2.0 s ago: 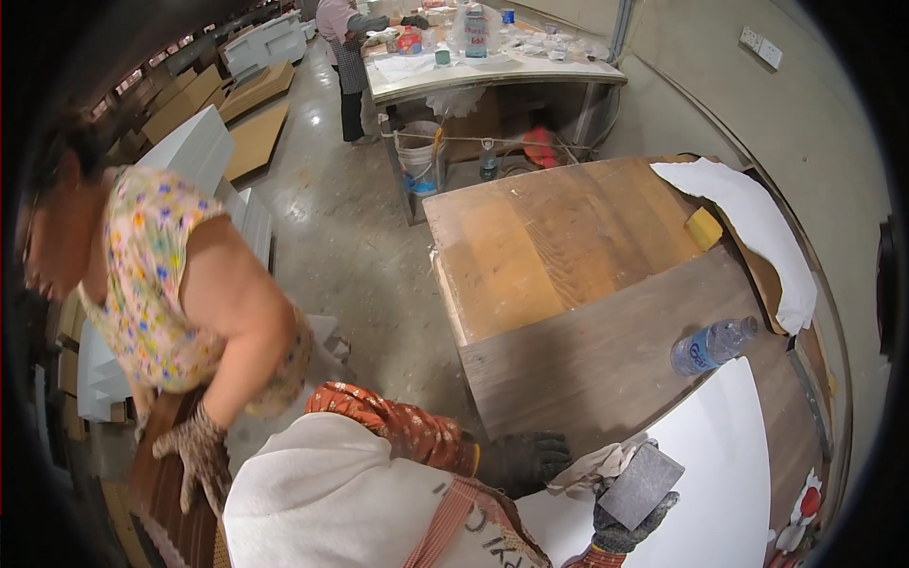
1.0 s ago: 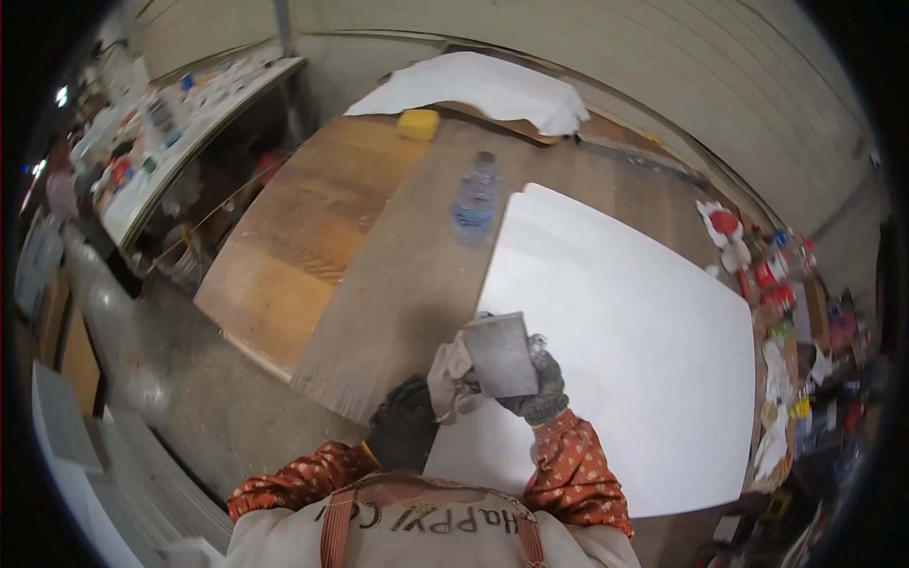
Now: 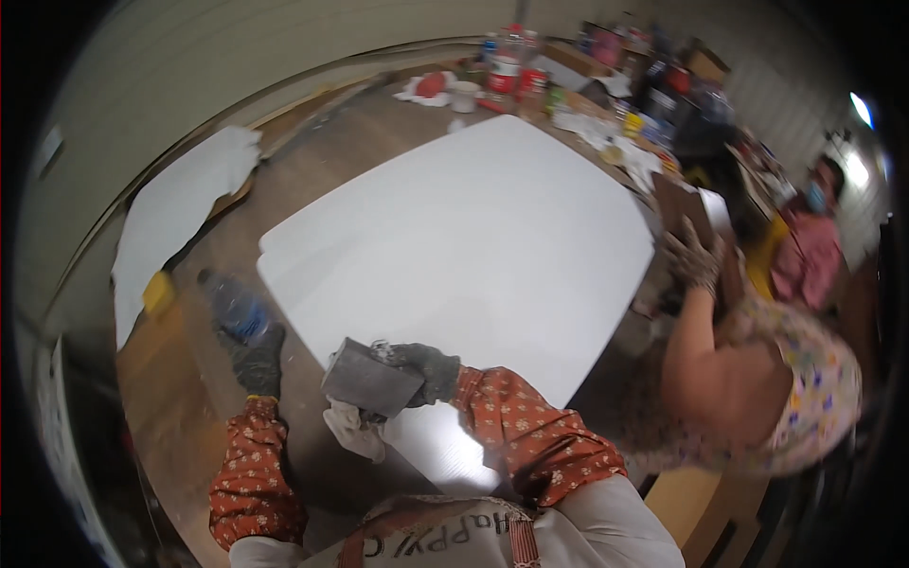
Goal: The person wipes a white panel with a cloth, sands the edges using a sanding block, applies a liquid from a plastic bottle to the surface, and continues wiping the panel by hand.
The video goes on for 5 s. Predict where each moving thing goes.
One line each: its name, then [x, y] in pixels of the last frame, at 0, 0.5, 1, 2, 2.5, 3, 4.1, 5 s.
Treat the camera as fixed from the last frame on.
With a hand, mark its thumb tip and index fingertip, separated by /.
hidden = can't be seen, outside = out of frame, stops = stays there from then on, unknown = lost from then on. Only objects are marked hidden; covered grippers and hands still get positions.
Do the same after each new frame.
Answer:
grey sanding block: [371, 379] [401, 400] [383, 390] [341, 415] [345, 424] [343, 430] [341, 434] [337, 436]
small white wiping cloth: [354, 430] [384, 447] [364, 441] [340, 465] [352, 467] [351, 475] stops
clear plastic bottle with blue label: [236, 307] [229, 280] [222, 276] stops
left hand: [277, 326]/[228, 317] [262, 285]/[226, 280] [272, 332]/[231, 321] [312, 424]/[297, 403] [305, 441]/[297, 405] [301, 449]/[301, 407] unknown
right hand: [392, 350]/[365, 361] [418, 368]/[383, 389] [393, 368]/[363, 379] [377, 375]/[343, 386] [361, 405]/[332, 403] [356, 403]/[331, 410] [355, 405]/[330, 411] [352, 414]/[321, 411]

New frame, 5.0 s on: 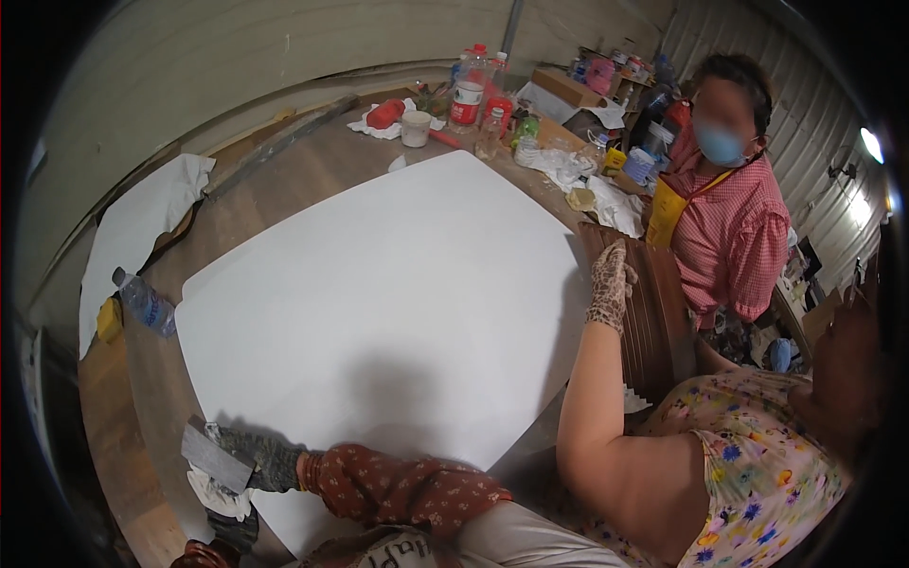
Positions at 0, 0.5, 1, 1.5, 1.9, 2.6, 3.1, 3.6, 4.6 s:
right hand: [228, 440]/[207, 432] [228, 439]/[209, 436] [227, 438]/[209, 436] [225, 439]/[208, 435] [231, 444]/[210, 433] [220, 432]/[207, 437] [212, 429]/[201, 442] [213, 432]/[204, 441] [217, 434]/[206, 440]

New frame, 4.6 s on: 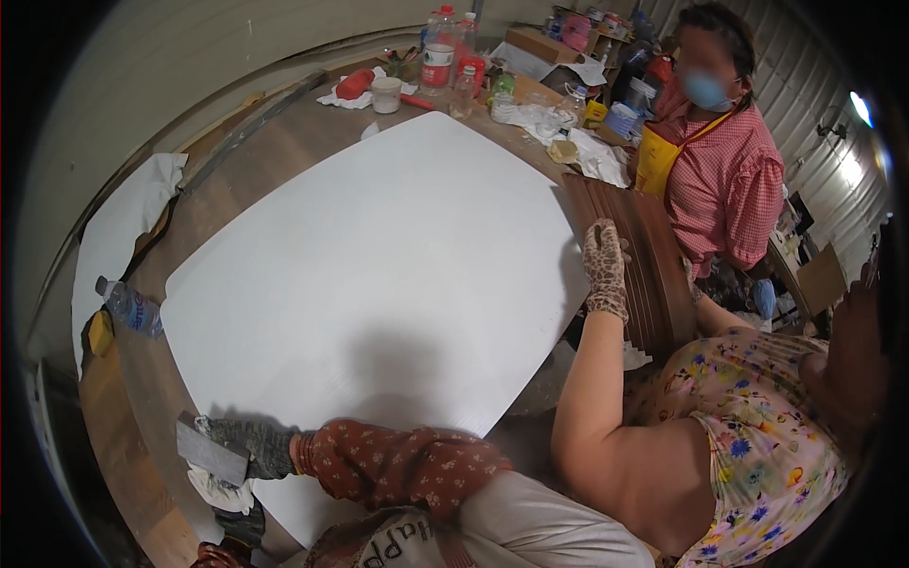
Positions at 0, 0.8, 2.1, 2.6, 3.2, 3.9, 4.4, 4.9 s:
grey sanding block: [212, 452] [211, 452] [211, 458] [218, 447] [257, 425] [205, 358] [181, 288] [178, 292]
small white wiping cloth: [220, 490] [221, 493] [220, 498] [229, 483] [244, 457] [172, 319] [164, 277] [182, 351]
clear plastic bottle with blue label: [131, 307] [131, 307] [131, 307] [131, 307] [131, 307] [133, 297] [139, 255] [117, 295]
right hand: [212, 426]/[204, 434] [216, 429]/[201, 435] [232, 470]/[210, 441] [229, 434]/[209, 435] [255, 389]/[242, 413] [212, 382]/[202, 332] [184, 303]/[189, 278] [183, 309]/[183, 281]

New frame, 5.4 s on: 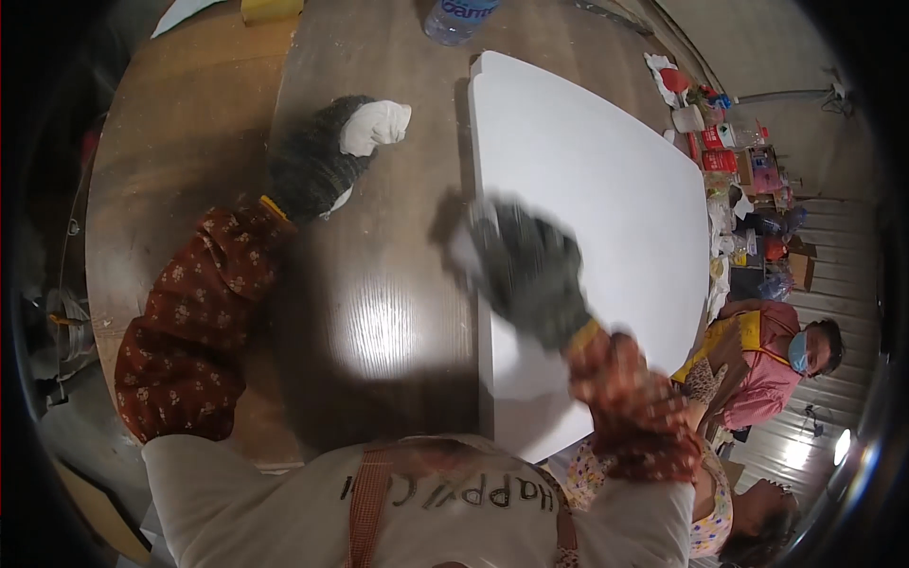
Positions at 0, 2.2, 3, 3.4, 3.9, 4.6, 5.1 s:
grey sanding block: [473, 241] [468, 363] [476, 425] [495, 463] [500, 455] [470, 415] [518, 376]
small white wiping cloth: [374, 128] [405, 254] [528, 249] [518, 238] [471, 427] [527, 234] [513, 211]
left hand: [377, 136]/[385, 122] [406, 260]/[409, 227] [530, 261]/[543, 235] [517, 254]/[525, 226] [470, 433]/[479, 418] [517, 236]/[546, 219] [507, 217]/[525, 204]
right hand: [467, 267]/[485, 215] [468, 382]/[490, 340] [491, 449]/[504, 428] [495, 477]/[518, 457] [496, 457]/[522, 439] [465, 426]/[484, 403] [477, 388]/[507, 360]

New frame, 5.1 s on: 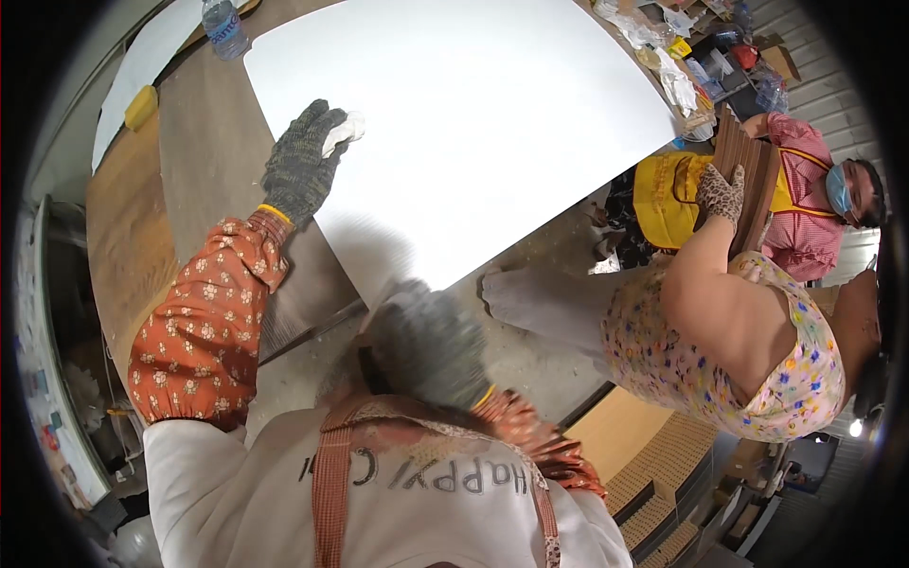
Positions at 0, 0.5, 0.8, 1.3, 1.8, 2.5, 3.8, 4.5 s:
grey sanding block: [421, 290] [468, 233] [530, 223] [613, 212] [583, 184] [605, 199] [676, 103] [623, 31]
small white wiping cloth: [342, 133] [373, 98] [385, 83] [572, 126] [624, 144] [609, 42] [655, 79] [584, 23]
left hand: [341, 142]/[350, 120] [369, 115]/[378, 94] [377, 91]/[384, 72] [568, 118]/[577, 115] [607, 117]/[612, 116] [614, 36]/[617, 37] [650, 74]/[653, 75] [579, 28]/[587, 18]
right hand: [411, 325]/[421, 280] [506, 227]/[524, 187] [529, 160]/[552, 143] [595, 219]/[628, 205] [564, 191]/[588, 178] [705, 241]/[718, 226] [671, 102]/[679, 102] [621, 33]/[621, 27]

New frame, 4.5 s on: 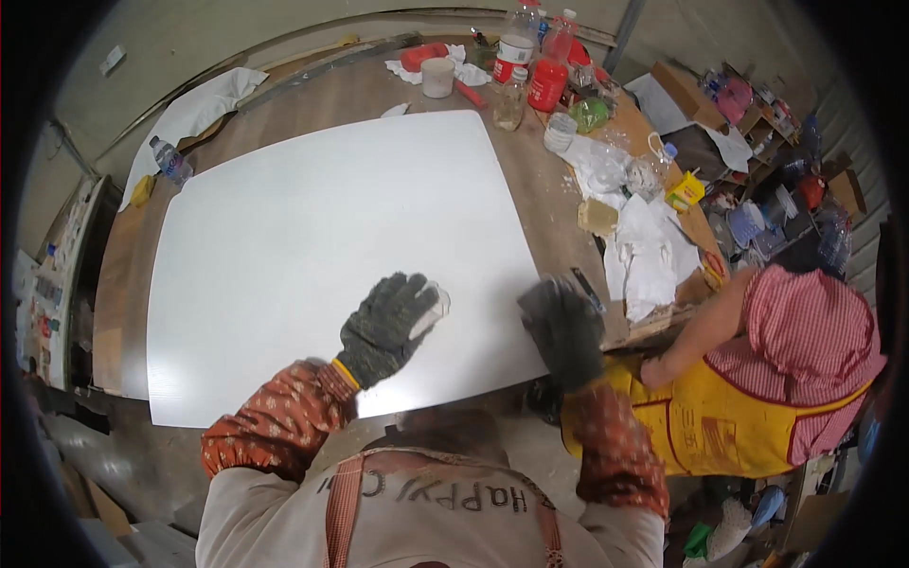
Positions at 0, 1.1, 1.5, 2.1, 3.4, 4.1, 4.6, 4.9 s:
grey sanding block: [540, 301] [502, 200] [469, 129] [497, 173] hidden [532, 356] [466, 381] [488, 336]
small white wiping cloth: [430, 311] [451, 300] [452, 302] [457, 293] [453, 294] [456, 291] [450, 291] [345, 293]
left hand: [419, 323]/[436, 300] [449, 318]/[450, 282] [450, 318]/[462, 289] [451, 314]/[457, 278] [448, 306]/[454, 276] [448, 303]/[456, 277] [440, 300]/[447, 276] [349, 303]/[340, 282]
right hand: [530, 310]/[540, 289] [488, 206]/[492, 185] [467, 141]/[478, 124] [498, 196]/[500, 177] [545, 397]/[569, 372] [516, 377]/[551, 356] [482, 393]/[489, 363] [513, 357]/[503, 321]

